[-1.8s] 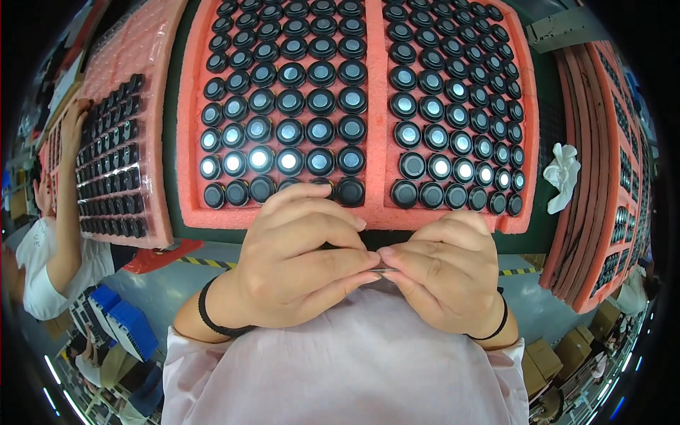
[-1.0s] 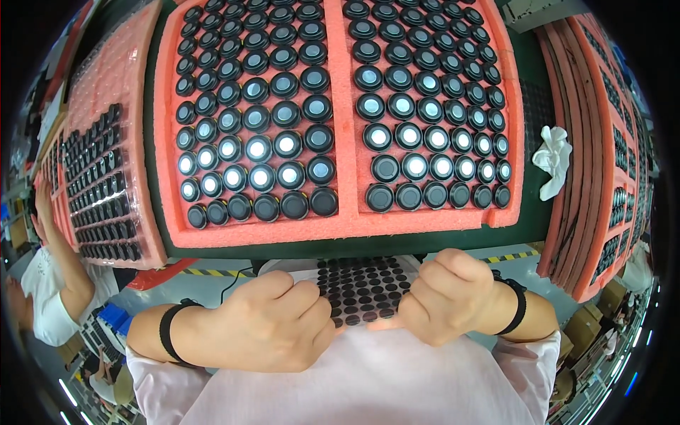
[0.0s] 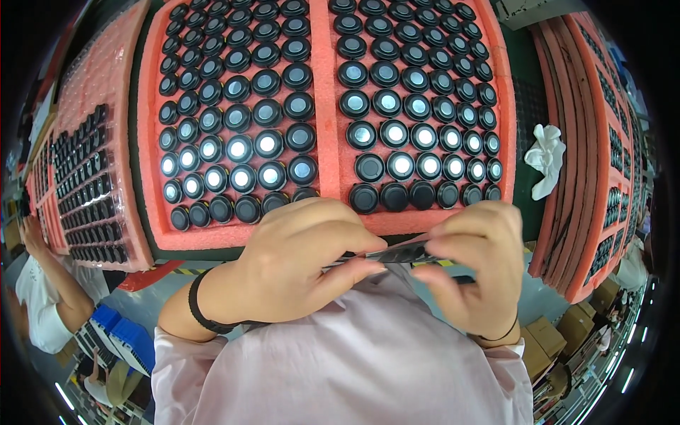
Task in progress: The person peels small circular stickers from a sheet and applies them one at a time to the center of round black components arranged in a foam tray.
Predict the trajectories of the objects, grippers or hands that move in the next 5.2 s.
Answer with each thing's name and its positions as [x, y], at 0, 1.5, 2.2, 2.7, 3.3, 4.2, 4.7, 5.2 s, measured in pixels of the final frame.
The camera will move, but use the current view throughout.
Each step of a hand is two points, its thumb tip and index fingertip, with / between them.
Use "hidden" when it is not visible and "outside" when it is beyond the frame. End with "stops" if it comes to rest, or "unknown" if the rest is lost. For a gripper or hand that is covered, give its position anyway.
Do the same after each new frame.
clear sheet of black round stickers: [391, 255] [399, 246] [409, 242] [428, 244] [419, 248] [424, 247] [417, 245] [419, 244]
small black round sticker: hidden [396, 260] [401, 278] [405, 168] stops
left hand: [371, 270]/[374, 246] [366, 270]/[376, 248] [369, 267]/[365, 246] [380, 258]/[384, 241] [373, 230]/[368, 231] [372, 239]/[376, 230] [374, 258]/[383, 240] [374, 260]/[379, 245]
right hand: [406, 266]/[433, 241] [398, 264]/[414, 259] [406, 280]/[422, 266] [417, 170]/[427, 162] [413, 163]/[423, 157] [429, 175]/[437, 165] [414, 259]/[430, 240] [415, 260]/[434, 241]

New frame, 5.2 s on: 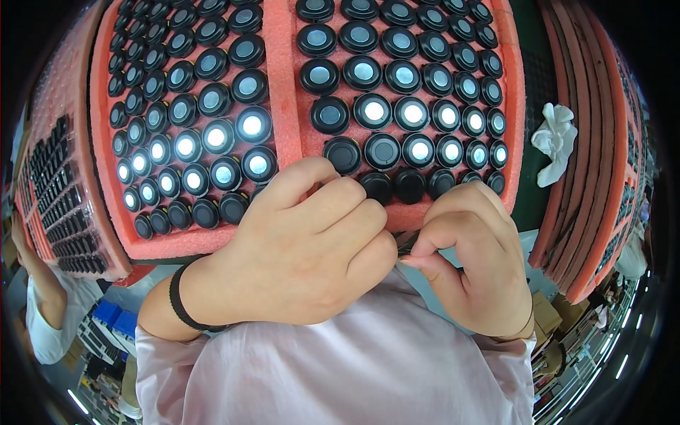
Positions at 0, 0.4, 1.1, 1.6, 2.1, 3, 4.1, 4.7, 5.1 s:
clear sheet of black round stickers: [405, 243] [404, 252] [437, 255] [434, 249] [434, 248] [454, 239] [441, 234] [456, 251] [455, 247]
small black round sticker: hidden [402, 264] [419, 152] stops
small black round sticker: hidden hidden hidden hidden hidden hidden [440, 242] [461, 155] [451, 152]
left hand: [353, 261]/[356, 246] [351, 267]/[351, 244] [376, 251]/[367, 240] [375, 244]/[365, 234] [379, 244]/[371, 232] [392, 257]/[411, 229] [396, 252]/[413, 219] [413, 251]/[416, 232] [415, 239]/[415, 219]
right hand: [401, 261]/[423, 245] [407, 271]/[430, 254] [433, 152]/[441, 143] [430, 148]/[439, 140] [431, 148]/[440, 139] [432, 263]/[455, 233] [444, 245]/[463, 235] [470, 161]/[481, 154] [461, 155]/[469, 146]

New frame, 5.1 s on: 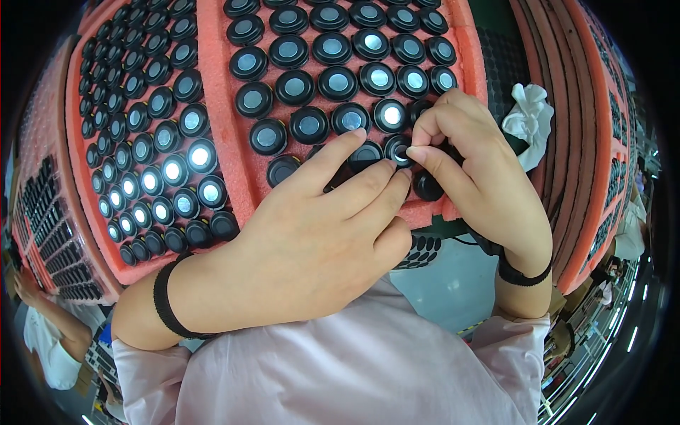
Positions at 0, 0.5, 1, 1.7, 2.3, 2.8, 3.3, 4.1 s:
clear sheet of black round stickers: [420, 251] [421, 250] [423, 250] [420, 243] [409, 244] [413, 239] [421, 236] [421, 239]
left hand: [377, 247]/[374, 226] [378, 246]/[375, 225] [376, 248]/[378, 228] [373, 251]/[373, 230] [367, 241]/[359, 223] [369, 250]/[375, 227] [376, 252]/[391, 233] [382, 244]/[390, 220]
right hand: [420, 153]/[427, 143] [416, 152]/[425, 141] [439, 161]/[450, 154] [434, 188]/[425, 164] [421, 187]/[400, 154] [413, 244]/[428, 225] [412, 248]/[432, 235] [436, 234]/[452, 223]

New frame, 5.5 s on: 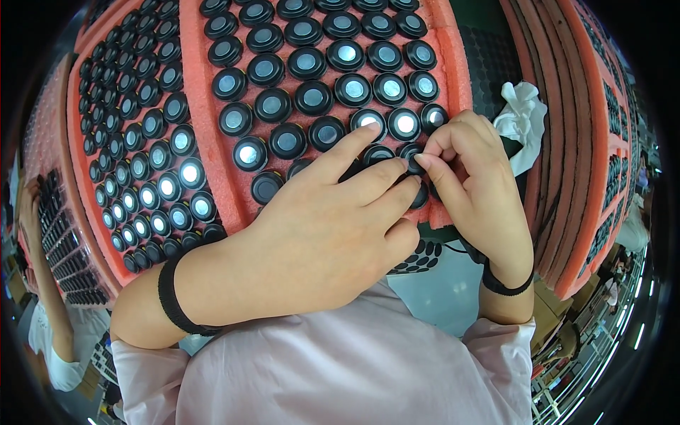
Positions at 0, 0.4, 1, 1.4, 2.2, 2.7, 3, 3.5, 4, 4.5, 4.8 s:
clear sheet of black round stickers: [418, 257] [419, 257] [423, 244] [421, 243] [443, 255] [444, 252] [444, 251] [449, 250] [377, 264] [310, 279] [298, 267]
small black round sticker: hidden hidden hidden [428, 247] [446, 153] stops
left hand: [382, 244]/[374, 233] [382, 245]/[374, 233] [373, 252]/[383, 234] [374, 247]/[382, 229] [409, 242]/[402, 227] [416, 241]/[412, 221] [416, 243]/[414, 220] [410, 243]/[407, 227] [328, 285]/[342, 247] [263, 296]/[267, 268] [257, 286]/[256, 268]
right hand: [426, 157]/[438, 153] [434, 164]/[447, 158] [423, 253]/[443, 234] [433, 244]/[448, 235] [451, 155]/[460, 153] [448, 155]/[457, 153] [446, 154]/[459, 153] [455, 156]/[467, 153] [388, 287]/[403, 246] [327, 285]/[317, 268] [320, 275]/[306, 261]

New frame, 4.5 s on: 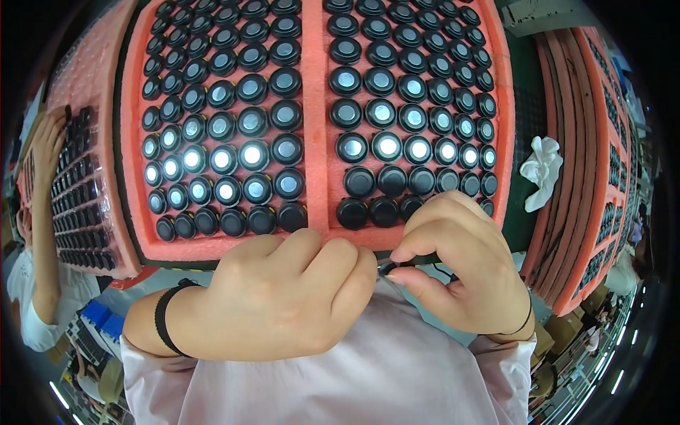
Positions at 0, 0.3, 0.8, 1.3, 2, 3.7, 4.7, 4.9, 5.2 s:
clear sheet of black round stickers: [386, 268] [377, 256] [377, 252] [372, 250] [373, 251] [371, 247] [384, 237] stops
small black round sticker: hidden hidden hidden [364, 247] [354, 148] stops
left hand: [328, 282]/[347, 253] [324, 271]/[334, 252] [328, 269]/[332, 252] [336, 265]/[333, 241] [343, 246]/[337, 227] [341, 241]/[334, 225] [350, 246]/[339, 225] stops
right hand: [395, 276]/[403, 256] [391, 266]/[394, 249] [390, 255]/[393, 241] [383, 254]/[388, 237] [377, 152]/[384, 145] [390, 157]/[394, 145] [399, 235]/[414, 210] stops

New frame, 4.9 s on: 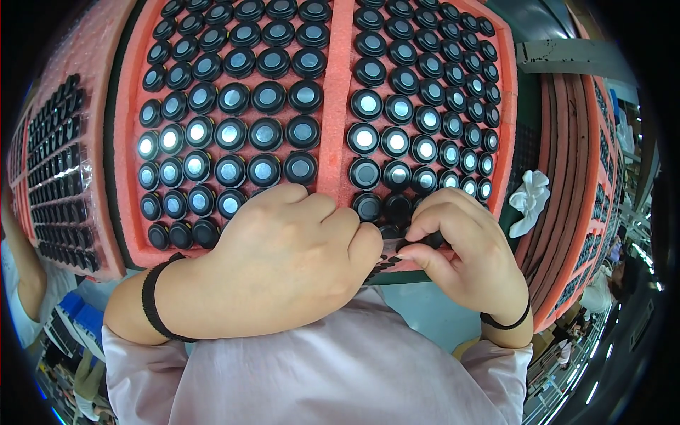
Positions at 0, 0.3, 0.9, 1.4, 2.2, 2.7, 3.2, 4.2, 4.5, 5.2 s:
clear sheet of black round stickers: [387, 260] [387, 261] [399, 272] [396, 272] [392, 272] [376, 270] [377, 268] [360, 283] [353, 284] [354, 309]
small black round sticker: [402, 245] [401, 250] [408, 179] [398, 175] stops
left hand: [352, 266]/[344, 247] [351, 264]/[342, 246] [362, 268]/[360, 251] unknown
right hand: [399, 257]/[418, 235] [402, 256]/[420, 236] [415, 187]/[426, 177] [410, 176]/[419, 167] [423, 173]/[430, 167] [429, 212]/[416, 175] [415, 209]/[399, 176] [370, 291]/[383, 244] [362, 296]/[372, 258] [363, 319]/[381, 305]

